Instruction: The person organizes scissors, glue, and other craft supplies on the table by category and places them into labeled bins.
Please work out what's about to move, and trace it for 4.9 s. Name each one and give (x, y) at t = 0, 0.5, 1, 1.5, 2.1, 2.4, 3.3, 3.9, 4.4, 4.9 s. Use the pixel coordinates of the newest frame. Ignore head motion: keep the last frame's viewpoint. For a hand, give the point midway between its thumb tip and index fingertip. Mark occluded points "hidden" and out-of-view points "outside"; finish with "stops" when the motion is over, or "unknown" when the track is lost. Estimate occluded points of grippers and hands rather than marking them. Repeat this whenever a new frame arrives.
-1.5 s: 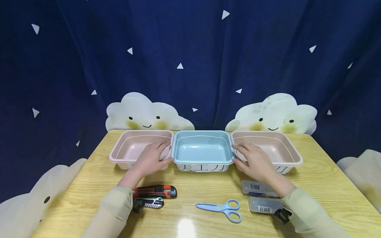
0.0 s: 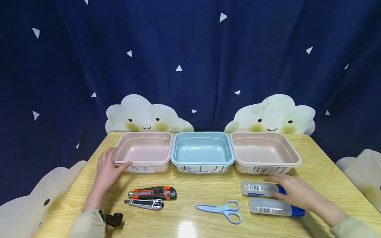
clear glue bottle with blue cap: (263, 189) (264, 190) (263, 186) (252, 184) (235, 178) (218, 173) (185, 152) (167, 147) (155, 146) (148, 149)
right hand: (268, 187) (269, 188) (270, 185) (258, 183) (242, 178) (226, 170) (192, 151) (175, 146) (164, 146) (156, 150)

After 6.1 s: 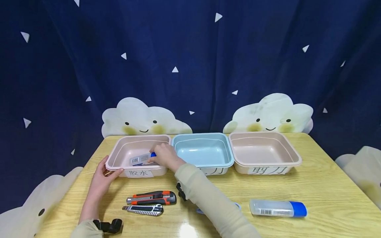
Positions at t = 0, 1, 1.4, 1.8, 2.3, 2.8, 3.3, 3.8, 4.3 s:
clear glue bottle with blue cap: (278, 208) (278, 208) (278, 208) (278, 208) (278, 208) (278, 208) (278, 208) (274, 211) (270, 208)
right hand: (150, 156) (157, 153) (170, 154) (188, 161) (221, 174) (244, 191) (268, 208) (275, 212) (271, 208)

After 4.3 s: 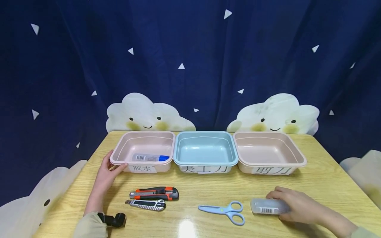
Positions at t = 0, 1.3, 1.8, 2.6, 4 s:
clear glue bottle with blue cap: (277, 207) (224, 174) (205, 163) (178, 150) (148, 143)
right hand: (273, 208) (222, 175) (203, 164) (178, 151) (148, 143)

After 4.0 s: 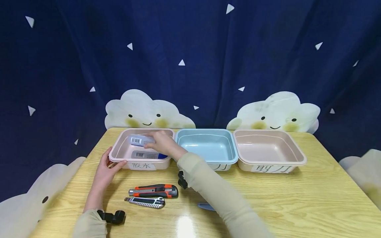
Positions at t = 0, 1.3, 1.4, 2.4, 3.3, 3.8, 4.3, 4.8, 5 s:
clear glue bottle with blue cap: (147, 141) (149, 152) (148, 152) (151, 144) stops
orange and black utility knife: (154, 191) (154, 191) (154, 191) (154, 191) (153, 191) (152, 191) (160, 190) (168, 183) (174, 176)
right hand: (147, 141) (151, 147) (152, 146) (152, 174) (161, 192) (162, 191) (170, 188) (179, 180) (185, 173)

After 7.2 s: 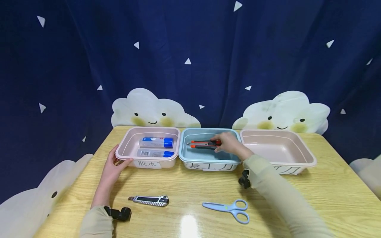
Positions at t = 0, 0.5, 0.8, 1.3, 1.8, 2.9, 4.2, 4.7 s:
small black and silver utility knife: (149, 200) (149, 200) (149, 200) (149, 200) (149, 200) (149, 200) (152, 200) (165, 194)
right hand: (214, 146) (214, 149) (215, 150) (212, 146) (198, 149) (162, 191) (157, 203) (170, 195)

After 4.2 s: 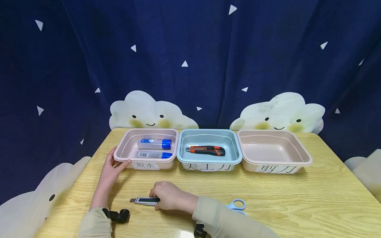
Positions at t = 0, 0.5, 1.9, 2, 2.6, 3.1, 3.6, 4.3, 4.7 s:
small black and silver utility knife: (150, 201) (163, 195) (201, 154) (203, 153) (205, 153) (204, 156) stops
right hand: (155, 204) (168, 196) (205, 156) (207, 155) (209, 154) (208, 157) (209, 158) (215, 152) (219, 153)

